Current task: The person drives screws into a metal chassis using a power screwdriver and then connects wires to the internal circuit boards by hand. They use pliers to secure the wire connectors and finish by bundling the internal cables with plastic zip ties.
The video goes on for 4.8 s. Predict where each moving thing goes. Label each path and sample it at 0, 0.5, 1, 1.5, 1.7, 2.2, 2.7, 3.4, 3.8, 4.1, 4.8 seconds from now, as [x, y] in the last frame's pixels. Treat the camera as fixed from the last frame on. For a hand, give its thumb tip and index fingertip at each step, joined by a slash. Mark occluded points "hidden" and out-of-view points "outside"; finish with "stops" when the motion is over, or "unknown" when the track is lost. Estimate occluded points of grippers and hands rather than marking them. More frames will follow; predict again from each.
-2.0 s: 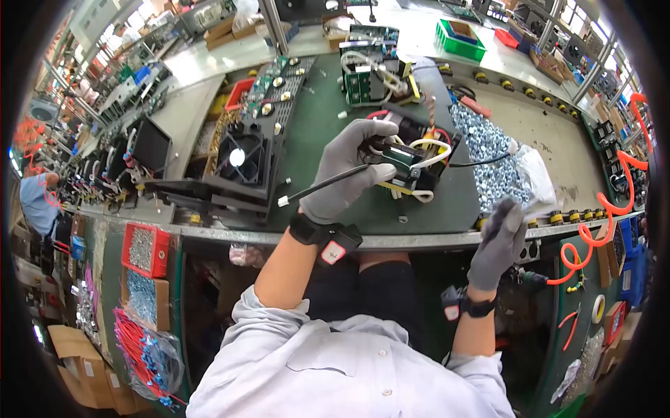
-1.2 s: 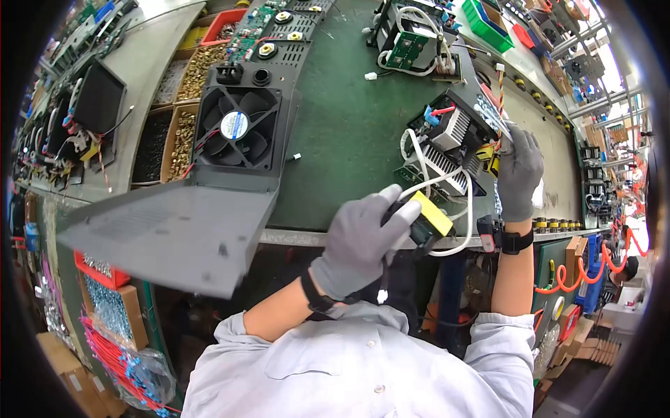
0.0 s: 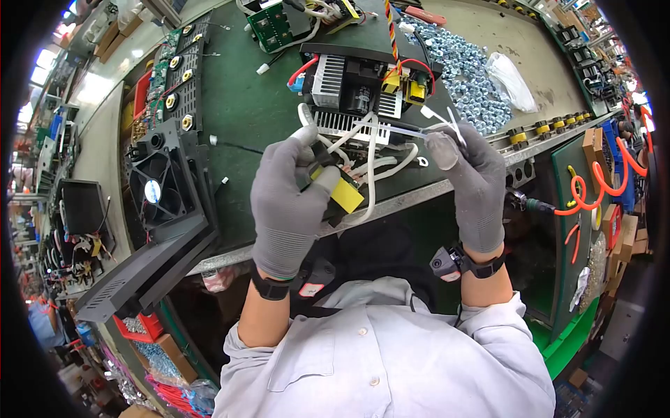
power supply board with heatsinks and yellow transformer: [361, 115] [359, 112] [361, 107] [357, 110] [356, 111] [353, 108] [354, 108] [356, 105] [355, 102] [357, 104] [360, 107]
bunch of white zip ties: [444, 123] [397, 112] [418, 84] [393, 85] [391, 88] [364, 107] [336, 121] [442, 101] [446, 105] [435, 108] [489, 86]
white zip tie: [406, 132] [381, 139] [402, 125] [377, 131] [375, 133] [363, 132] [348, 141] [357, 135] [360, 135] [367, 130] [395, 115]
left hand: [327, 171]/[310, 132] [331, 165]/[310, 131] [358, 156]/[352, 125] [348, 159]/[341, 124] [345, 160]/[342, 126] [339, 163]/[326, 128] [333, 162]/[326, 160] [346, 153]/[338, 140] [341, 146]/[333, 137] [353, 145]/[344, 134] [366, 144]/[352, 128]
right hand: [433, 141]/[427, 134] [407, 135]/[408, 125] [427, 121]/[425, 118] [401, 113]/[402, 111] [399, 116]/[402, 118] [388, 125]/[390, 129] [369, 140]/[373, 127] [388, 127]/[370, 117] [389, 129]/[372, 117] [379, 133]/[366, 123] [446, 82]/[425, 93]

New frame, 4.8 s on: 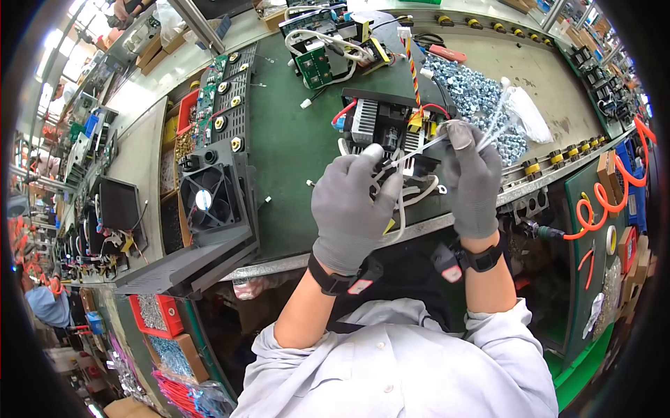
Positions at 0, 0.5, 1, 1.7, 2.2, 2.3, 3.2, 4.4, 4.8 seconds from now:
power supply board with heatsinks and yellow transformer: [389, 144] [389, 145] [324, 181] [316, 184] [314, 180] [311, 182] [291, 156] stops
power supply board with heatsinks and yellow transformer: [333, 56] [333, 56] [333, 56] [308, 63] [403, 91] [439, 124] [388, 204] [389, 201] [396, 204]
bunch of white zip ties: [492, 125] [517, 127] [388, 139] [337, 59] [465, 54] [470, 109] hidden [440, 208] [428, 239]
white zip tie: [417, 152] [401, 167] [317, 191] [322, 238] [318, 217] [310, 215] [279, 159] stops
left hand: [393, 175]/[383, 162] [386, 180]/[375, 157] [306, 204]/[296, 179] [299, 219]/[282, 193] [297, 214]/[280, 189] [287, 216]/[276, 190] [403, 263]/[391, 237] [421, 272]/[410, 263] [412, 260]/[418, 259]
right hand: [457, 124]/[441, 134] [496, 119]/[467, 134] [383, 155]/[380, 175] [342, 69]/[343, 63] [459, 58]/[458, 47] [468, 99]/[472, 89] [391, 320]/[382, 311] [455, 239]/[435, 231] [433, 256]/[427, 247]

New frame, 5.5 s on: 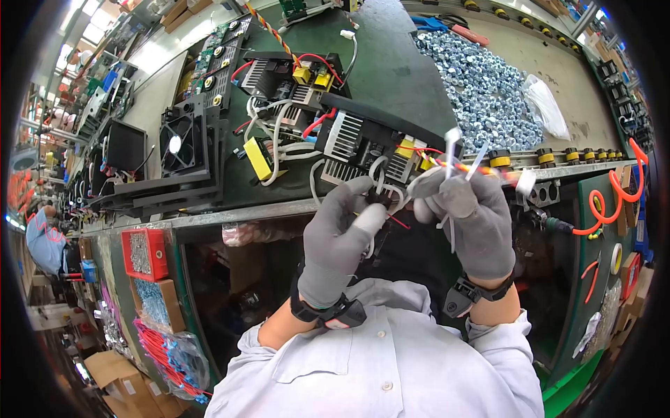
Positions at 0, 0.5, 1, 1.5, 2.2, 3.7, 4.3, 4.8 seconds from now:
power supply board with heatsinks and yellow transformer: [372, 155] [369, 152] [369, 153] [366, 151] [343, 158] stops
bunch of white zip ties: [461, 167] [498, 179] [463, 168] [420, 171] [444, 171] [419, 163] [421, 169] [428, 185]
white zip tie: [451, 225] [413, 163] [398, 184] [373, 189] [345, 211] [353, 205] [353, 209] [361, 195]
left hand: [377, 211]/[363, 182] [381, 223]/[367, 187] [381, 221]/[364, 193] [377, 220]/[367, 190] [347, 231]/[357, 226] [372, 231]/[371, 221] [375, 234]/[373, 225] [383, 214]/[376, 199]
right hand: [443, 189]/[416, 184] [463, 174]/[446, 179] [431, 182]/[432, 170] [404, 186]/[403, 177] [403, 185]/[401, 169] [385, 202]/[383, 187] [392, 195]/[383, 187] [393, 201]/[391, 196]

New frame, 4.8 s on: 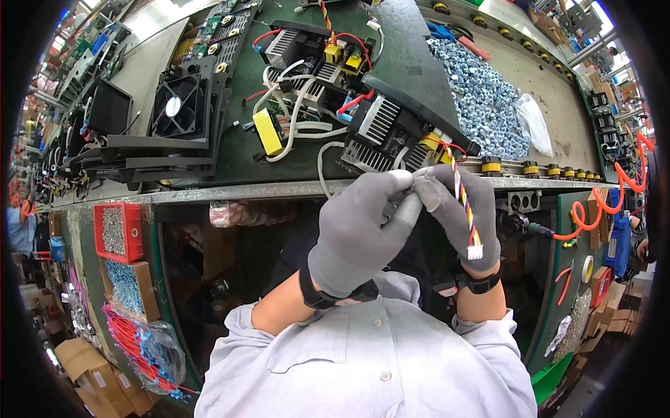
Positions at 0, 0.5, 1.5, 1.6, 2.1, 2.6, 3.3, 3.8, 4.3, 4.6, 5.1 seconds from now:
power supply board with heatsinks and yellow transformer: [393, 141] [393, 141] [325, 49] [318, 45] [316, 45] [313, 55] [310, 22] stops
power supply board with heatsinks and yellow transformer: hidden outside outside outside outside outside [396, 28] [248, 131] [320, 130] [289, 147] [287, 152]
bunch of white zip ties: [455, 176] [477, 214] [386, 37] [375, 23] hidden hidden hidden [470, 236] [445, 121] [442, 116] [438, 108]
white zip tie: [417, 175] [403, 195] [331, 17] [321, 19] [323, 11] [322, 12] outside outside outside hidden hidden
left hand: [410, 200]/[406, 184] [404, 202]/[401, 170] [319, 58]/[313, 37] [312, 57]/[306, 33] [352, 109]/[309, 62] [361, 131]/[344, 97] [317, 81]/[289, 59] [353, 169]/[310, 112] [367, 152]/[336, 76] [321, 209]/[280, 154] [345, 223]/[334, 173]
right hand: [422, 187]/[418, 183] [419, 212]/[403, 234] [380, 35]/[369, 60] [364, 23]/[362, 51] [336, 10]/[347, 2] outside unknown

